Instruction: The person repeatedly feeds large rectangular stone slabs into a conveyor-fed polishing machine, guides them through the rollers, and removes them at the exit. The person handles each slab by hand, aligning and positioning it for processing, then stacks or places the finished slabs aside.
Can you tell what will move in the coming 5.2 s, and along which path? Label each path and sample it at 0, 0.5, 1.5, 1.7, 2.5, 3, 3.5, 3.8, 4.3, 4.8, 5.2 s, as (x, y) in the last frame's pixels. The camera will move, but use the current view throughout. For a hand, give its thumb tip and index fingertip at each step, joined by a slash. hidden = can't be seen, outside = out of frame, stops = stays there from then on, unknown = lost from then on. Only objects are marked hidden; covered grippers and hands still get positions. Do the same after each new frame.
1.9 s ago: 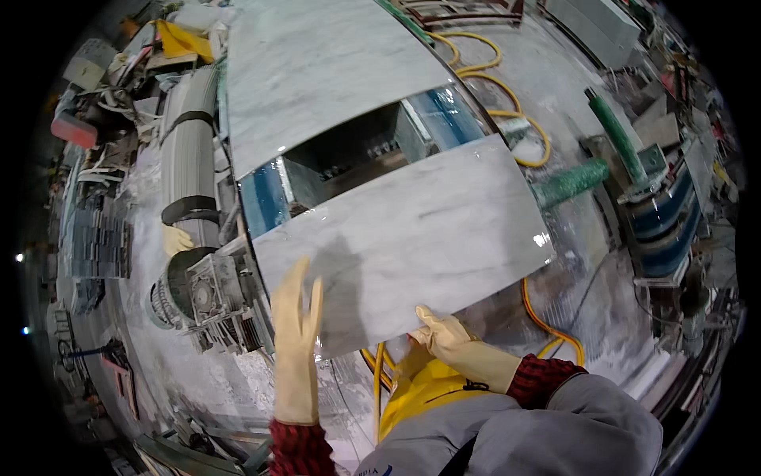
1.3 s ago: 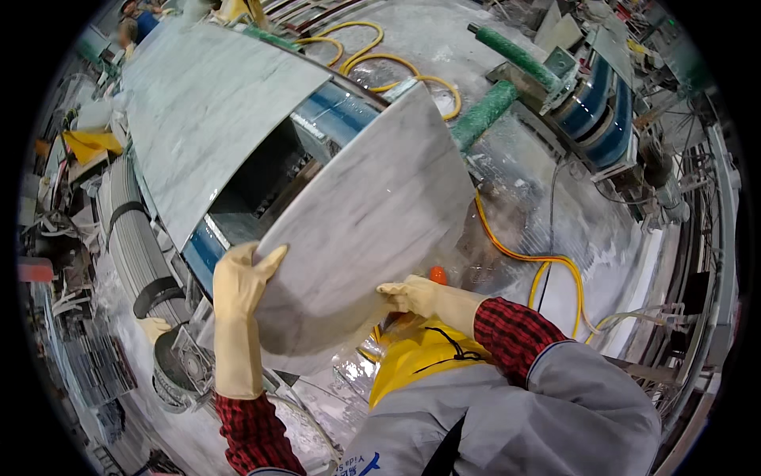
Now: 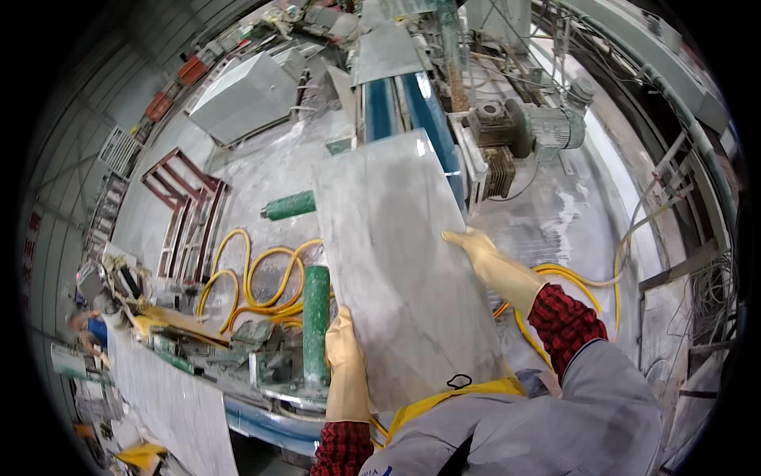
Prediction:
white-grey rectangular marble slab: (400, 267) (406, 219) (384, 125) (386, 109) (388, 94) (387, 91) (381, 103) stops
left hand: (342, 306)/(350, 309) (363, 257)/(367, 262) (367, 227)/(373, 235) (362, 206)/(372, 211) (374, 182)/(385, 189) (375, 178)/(387, 183) (349, 197)/(359, 202) (290, 301)/(299, 304) (294, 416)/(314, 415) (336, 425)/(355, 423) outside
right hand: (443, 233)/(443, 232) (459, 214)/(463, 219) (458, 211)/(461, 218) (466, 193)/(464, 201) (447, 171)/(437, 184) (447, 165)/(438, 178) (441, 173)/(441, 189) (466, 249)/(465, 260) (413, 287)/(415, 286) (421, 370)/(424, 370) (399, 406)/(402, 404)

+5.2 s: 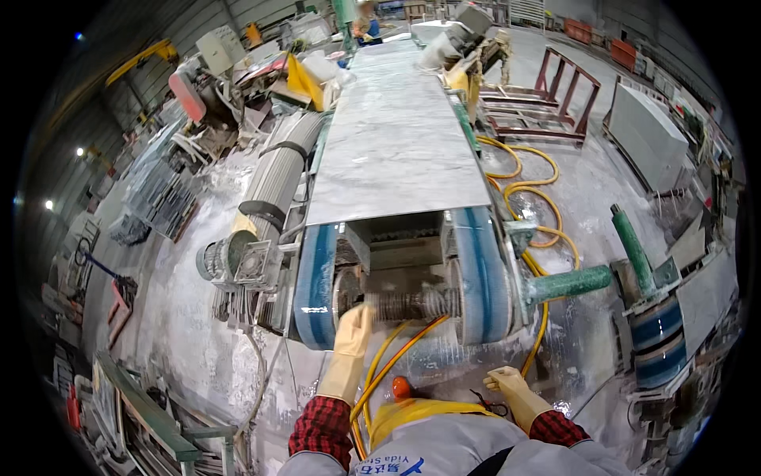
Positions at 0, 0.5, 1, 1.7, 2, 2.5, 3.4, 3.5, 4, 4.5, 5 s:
left hand: (370, 309)/(373, 306) (343, 293)/(331, 274) (334, 277)/(323, 261) (341, 277)/(329, 262) (341, 279)/(330, 264) (340, 281)/(329, 266) (339, 284)/(328, 269) (339, 285)/(328, 270) (339, 287)/(328, 272) stops
right hand: (490, 372)/(487, 374) (461, 324)/(458, 322) (470, 251)/(473, 233) (473, 259)/(474, 239) (473, 261)/(474, 241) (473, 263)/(475, 243) (476, 266)/(476, 251) (476, 266)/(476, 251) (477, 268)/(477, 253) (478, 271)/(478, 255) (483, 273)/(479, 257)

